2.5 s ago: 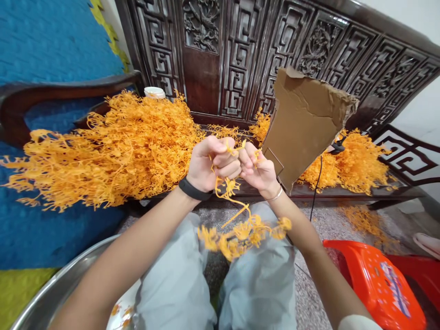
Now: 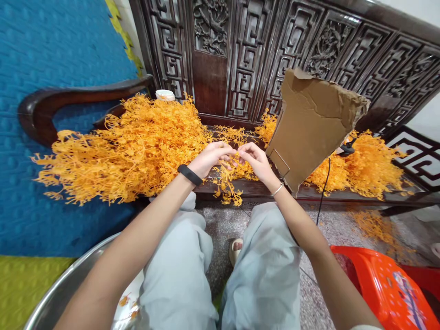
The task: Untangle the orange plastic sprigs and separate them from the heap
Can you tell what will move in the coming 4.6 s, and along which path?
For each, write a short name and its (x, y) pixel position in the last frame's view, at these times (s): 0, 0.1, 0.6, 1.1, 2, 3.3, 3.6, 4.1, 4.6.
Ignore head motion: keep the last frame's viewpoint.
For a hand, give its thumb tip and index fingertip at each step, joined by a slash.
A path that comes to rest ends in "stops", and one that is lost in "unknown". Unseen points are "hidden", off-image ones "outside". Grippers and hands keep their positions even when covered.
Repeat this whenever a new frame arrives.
orange plastic sprig: (225, 178) (227, 178) (222, 176) (224, 174) (219, 186) (215, 184) (212, 183) (220, 177) (218, 180)
left hand: (239, 152)/(233, 152) (240, 151)/(234, 152) (240, 161)/(233, 156) (241, 158)/(235, 153) (213, 131)/(203, 146) (225, 145)/(219, 156) (221, 144)/(216, 154) (222, 139)/(224, 149) (217, 133)/(220, 145)
right hand: (239, 152)/(241, 155) (241, 150)/(243, 153) (240, 153)/(240, 150) (239, 155)/(242, 153) (255, 143)/(254, 143) (240, 166)/(239, 159) (240, 161)/(240, 157) (233, 157)/(232, 162) (226, 173)/(220, 165)

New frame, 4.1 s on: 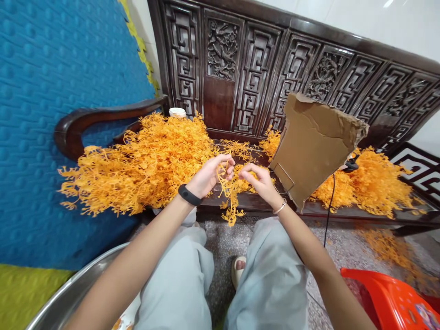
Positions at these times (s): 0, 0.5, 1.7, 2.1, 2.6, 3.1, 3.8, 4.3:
orange plastic sprig: (229, 192) (228, 195) (229, 196) (225, 198) (240, 192) (237, 195) (240, 201) (241, 203)
left hand: (232, 156)/(233, 165) (228, 152)/(231, 163) (228, 153)/(221, 168) (245, 179)/(239, 176) (246, 184)/(240, 185) (243, 179)/(237, 185) (250, 166)/(235, 185) (245, 158)/(224, 180)
right hand: (242, 172)/(240, 177) (235, 188)/(229, 180) (232, 187)/(233, 185) (238, 175)/(241, 175) (242, 171)/(246, 173) (239, 178)/(238, 175) (242, 178)/(242, 181) (251, 177)/(248, 178)

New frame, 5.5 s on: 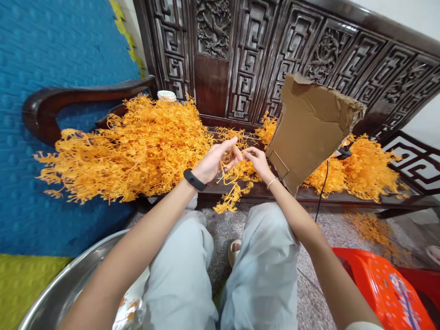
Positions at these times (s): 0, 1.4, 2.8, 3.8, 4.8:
orange plastic sprig: (231, 182) (255, 141) (223, 172) (235, 175) (238, 183)
left hand: (238, 138)/(242, 161) (230, 133)/(251, 165) (246, 164)/(237, 172) (255, 172)/(250, 177) (252, 137)/(246, 164)
right hand: (245, 153)/(243, 154) (263, 148)/(261, 146) (246, 156)/(242, 151) (247, 150)/(250, 160) (255, 137)/(258, 150)

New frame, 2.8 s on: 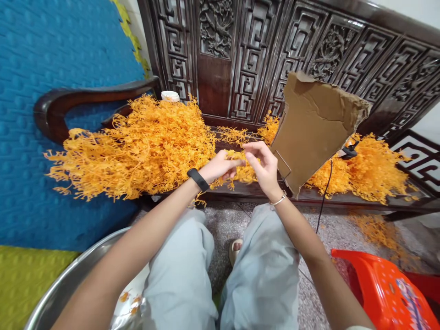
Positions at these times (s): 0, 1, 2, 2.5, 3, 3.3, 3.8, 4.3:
orange plastic sprig: (223, 171) (235, 174) (238, 182) (236, 181) (256, 186) (247, 189) (219, 175) (217, 178)
left hand: (247, 163)/(238, 171) (256, 171)/(250, 176) (252, 136)/(246, 163) (236, 121)/(238, 157) (283, 175)/(269, 183) (275, 188)/(261, 187) (242, 154)/(240, 155) (241, 148)/(240, 153)
right hand: (247, 155)/(242, 150) (248, 149)/(251, 159) (256, 136)/(259, 149) (290, 136)/(281, 146) (257, 142)/(255, 142) (249, 161)/(253, 161) (253, 171)/(255, 166) (256, 152)/(254, 152)

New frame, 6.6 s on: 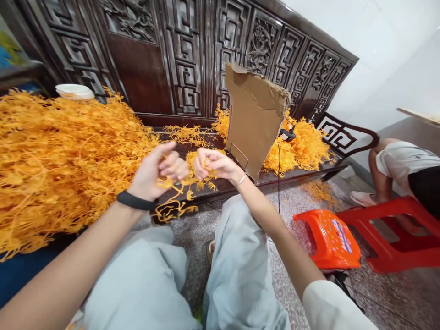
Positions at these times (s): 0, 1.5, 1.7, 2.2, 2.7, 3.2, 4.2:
orange plastic sprig: (176, 188) (161, 189) (161, 189) (163, 191) (165, 197) (165, 196) (154, 198)
left hand: (178, 141)/(161, 170) (165, 145)/(171, 155) (166, 145)/(174, 155) (163, 146)/(170, 159) (169, 145)/(168, 164) (163, 140)/(158, 164) (167, 148)/(166, 166)
right hand: (204, 165)/(207, 165) (208, 152)/(208, 155) (191, 158)/(193, 158) (185, 163)/(185, 164) (180, 163)/(184, 170) (183, 159)/(191, 167) (208, 155)/(208, 157)

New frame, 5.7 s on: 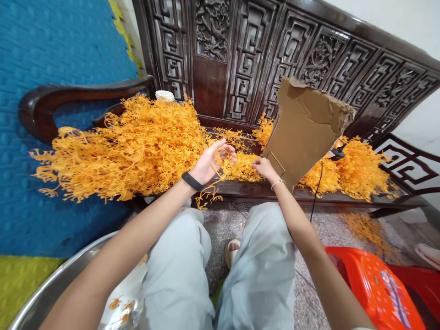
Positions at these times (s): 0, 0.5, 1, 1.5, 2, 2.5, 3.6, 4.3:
orange plastic sprig: (214, 179) (220, 175) (218, 175) (218, 167) (216, 178) (212, 179) (208, 174) (218, 171)
left hand: (226, 140)/(232, 150) (236, 149)/(244, 150) (229, 147)/(234, 150) (233, 151)/(233, 150) (228, 143)/(230, 145) (222, 139)/(232, 144) (221, 146)/(231, 149) (233, 146)/(243, 146)
right hand: (252, 166)/(251, 167) (232, 160)/(234, 170) (236, 165)/(241, 169) (239, 169)/(242, 173) (252, 157)/(252, 160) (246, 168)/(249, 168) (249, 156)/(248, 155) (224, 171)/(225, 170)

